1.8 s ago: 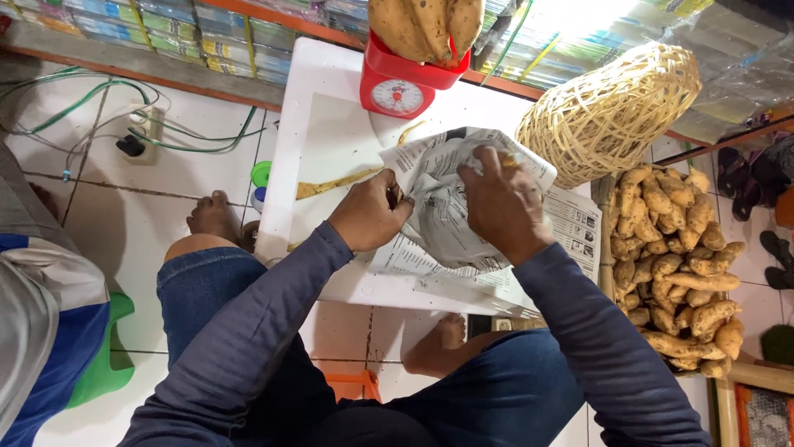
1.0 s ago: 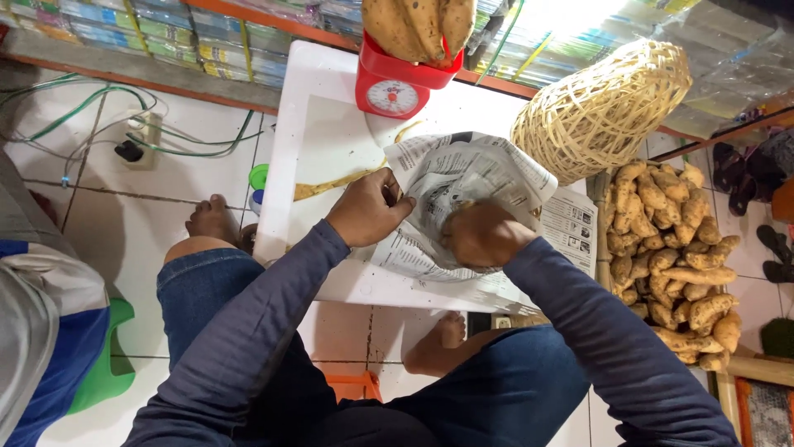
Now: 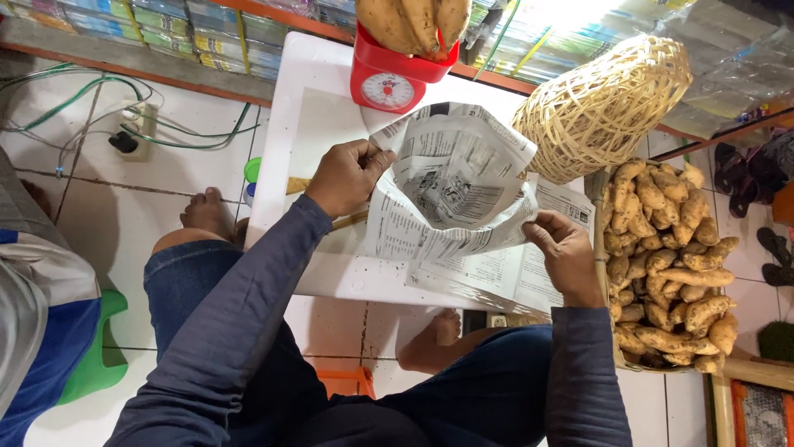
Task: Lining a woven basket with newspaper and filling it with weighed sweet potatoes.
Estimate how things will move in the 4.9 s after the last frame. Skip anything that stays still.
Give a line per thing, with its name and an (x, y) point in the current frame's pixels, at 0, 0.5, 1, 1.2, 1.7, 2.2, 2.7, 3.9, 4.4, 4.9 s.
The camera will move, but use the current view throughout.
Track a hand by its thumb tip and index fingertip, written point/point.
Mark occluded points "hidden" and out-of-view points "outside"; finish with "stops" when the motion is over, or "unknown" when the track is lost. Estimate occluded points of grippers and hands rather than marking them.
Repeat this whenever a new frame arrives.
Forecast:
newspaper basket liner: (454, 181) (452, 187) (462, 197) (461, 191) (458, 192) (460, 191) (456, 184) (457, 207) (453, 207) (439, 208)
left hand: (387, 153)/(385, 168) (394, 161)/(388, 173) (406, 175)/(397, 189) (405, 172)/(396, 188) (400, 170)/(393, 185) (399, 168)/(392, 182) (400, 160)/(393, 176) (403, 179)/(385, 188) (398, 187)/(384, 196) (398, 186)/(381, 196)
right hand: (527, 224)/(523, 216) (546, 200)/(554, 186) (424, 198)/(414, 201) (420, 219)/(424, 214) (435, 220)/(433, 210) (423, 206)/(427, 198) (452, 197)/(463, 204) (527, 115)/(541, 98) outside (357, 18)/outside

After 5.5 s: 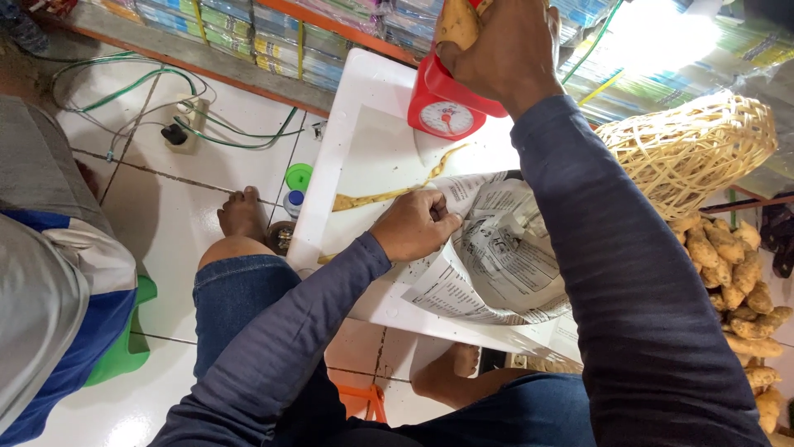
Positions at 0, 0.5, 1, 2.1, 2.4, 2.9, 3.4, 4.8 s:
newspaper basket liner: (499, 248) (506, 248) (522, 253) (538, 259) (536, 257) (532, 255) (529, 254) (522, 254)
short tapered sweet potato: (550, 25) (575, 56) (605, 94) (518, 265) (510, 255) (512, 246) (514, 243) (527, 235)
small plump sweet potato: hidden hidden (550, 68) hidden hidden hidden hidden (525, 46)
left hand: (457, 219)/(439, 228) (457, 218)/(438, 226) (461, 227)/(435, 229) (480, 237)/(465, 240) (478, 234)/(464, 238) (478, 233)/(467, 237) (474, 229)/(463, 235) (476, 227)/(454, 236)

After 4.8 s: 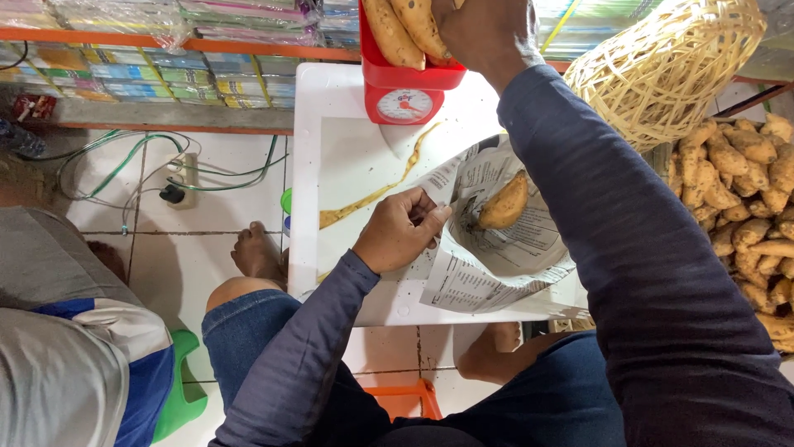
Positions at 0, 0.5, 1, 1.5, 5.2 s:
newspaper basket liner: (502, 226) (509, 226) (516, 228) (518, 233) (512, 217)
small plump sweet potato: (454, 10) (486, 59) (526, 122) (495, 215) (480, 204)

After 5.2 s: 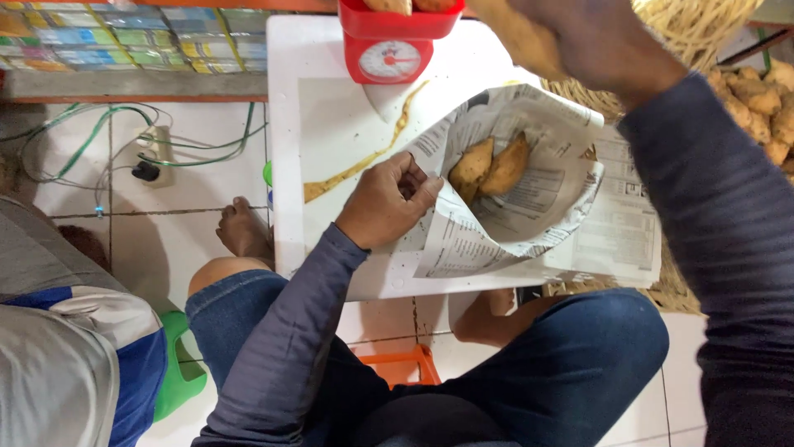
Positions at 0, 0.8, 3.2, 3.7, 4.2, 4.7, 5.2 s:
oval sweet potato: (521, 35) (501, 206) (509, 208) stops
dark-speckled sweet potato: hidden hidden hidden hidden (573, 13) (496, 191) (466, 188)
left hand: (434, 181)/(423, 188) (441, 188)/(428, 194) (443, 192)/(432, 197) (443, 191)/(433, 197) (452, 189)/(428, 198) (446, 184)/(434, 195) (442, 182)/(431, 193)
right hand: (527, 24)/(509, 24) (513, 216)/(511, 201) outside unknown

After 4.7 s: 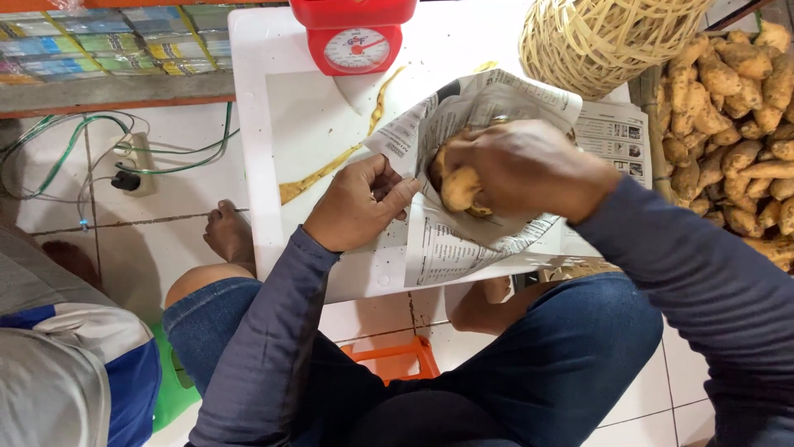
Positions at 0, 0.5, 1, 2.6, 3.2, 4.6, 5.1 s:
newspaper basket liner: (484, 180) (483, 177) (481, 179) (438, 212) (450, 198) (479, 175) (478, 177)
dark-speckled sweet potato: (462, 187) (436, 185) (437, 188) stops
long curved sweet potato: outside outside outside outside outside (486, 215) (491, 220)
left hand: (412, 183)/(403, 194) (407, 180)/(399, 192) (408, 182)/(402, 190) (407, 188)/(396, 193) stops
right hand: (480, 205)/(456, 176) (447, 196)/(434, 157) (458, 200)/(435, 166) outside outside (500, 227)/(471, 203) (518, 229)/(478, 217)

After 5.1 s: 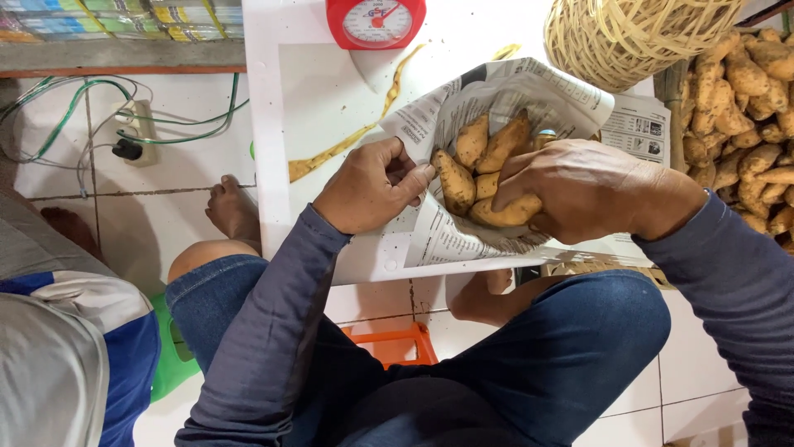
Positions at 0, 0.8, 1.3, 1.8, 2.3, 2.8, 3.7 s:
long curved sweet potato: (506, 210) (504, 214) (510, 207) (475, 196) (472, 185) (484, 168) (483, 170)
right hand: (534, 221)/(494, 207) (523, 225)/(508, 210) (529, 219)/(517, 189) (484, 223)/(467, 180) (481, 192)/(499, 175) (487, 169)/(521, 165) (474, 12)/outside

